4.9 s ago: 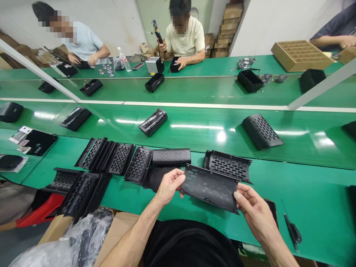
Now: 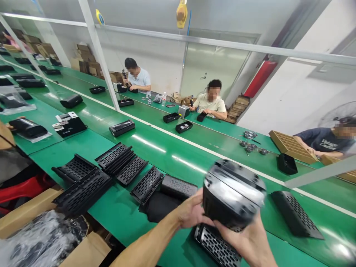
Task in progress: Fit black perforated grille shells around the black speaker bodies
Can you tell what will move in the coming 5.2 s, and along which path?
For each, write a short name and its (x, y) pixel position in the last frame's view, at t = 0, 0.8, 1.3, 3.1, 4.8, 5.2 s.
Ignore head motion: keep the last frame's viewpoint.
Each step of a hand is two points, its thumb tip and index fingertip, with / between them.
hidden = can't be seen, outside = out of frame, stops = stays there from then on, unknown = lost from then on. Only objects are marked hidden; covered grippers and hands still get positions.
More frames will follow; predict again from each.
black perforated grille shell: hidden (223, 225) (220, 229) (230, 232) hidden (265, 194)
black speaker body: (234, 194) (225, 215) (221, 220) (229, 222) hidden (264, 195)
left hand: (197, 195)/(209, 187) (200, 209)/(197, 178) (196, 211)/(194, 183) (191, 201)/(186, 184) (176, 218)/(174, 221) (179, 224)/(176, 229)

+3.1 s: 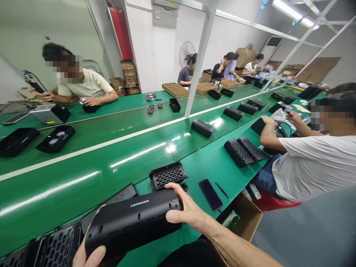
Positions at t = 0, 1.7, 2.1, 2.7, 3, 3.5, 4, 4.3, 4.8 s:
black perforated grille shell: (135, 234) hidden (165, 146) stops
black speaker body: (133, 221) hidden (165, 146) stops
black perforated grille shell: (174, 207) (174, 207) (174, 207) (173, 205) (176, 205) (176, 207) (162, 217) (160, 221) (158, 223)
black fabric liner sheet: hidden (116, 242) (120, 240) (171, 206) (174, 205) (174, 207) (159, 219) (157, 223) (156, 225)
left hand: (102, 236)/(100, 212) (132, 233)/(133, 238) (133, 240)/(136, 245) (146, 231)/(147, 227) (154, 211)/(156, 215) (155, 213)/(153, 219) (134, 232)/(133, 233) (128, 231)/(130, 238) (125, 232)/(127, 241)

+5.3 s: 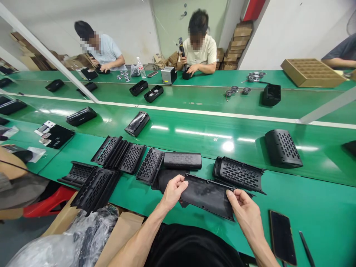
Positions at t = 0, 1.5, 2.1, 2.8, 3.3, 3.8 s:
black perforated grille shell: (207, 197) (214, 199) (215, 195) (215, 193) (212, 193) (205, 189)
black fabric liner sheet: (207, 197) (214, 199) (215, 195) (215, 194) (212, 193) (206, 189)
left hand: (188, 181)/(184, 187) (195, 181)/(192, 186) (196, 182)/(195, 183) (195, 181)/(194, 181) (192, 178)/(192, 180) (175, 173)/(187, 171)
right hand: (228, 190)/(232, 197) (234, 193)/(231, 190) (237, 193)/(238, 188) (234, 194)/(235, 197) (234, 194)/(234, 194) (231, 194)/(232, 195)

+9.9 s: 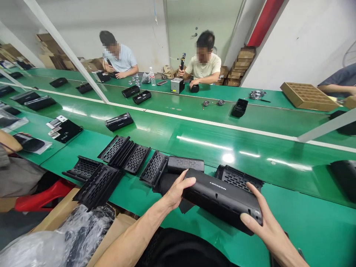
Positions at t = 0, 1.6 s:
black perforated grille shell: (220, 207) (223, 185)
black speaker body: (221, 197) (222, 183)
right hand: (244, 203)/(247, 185) (258, 216)/(247, 193)

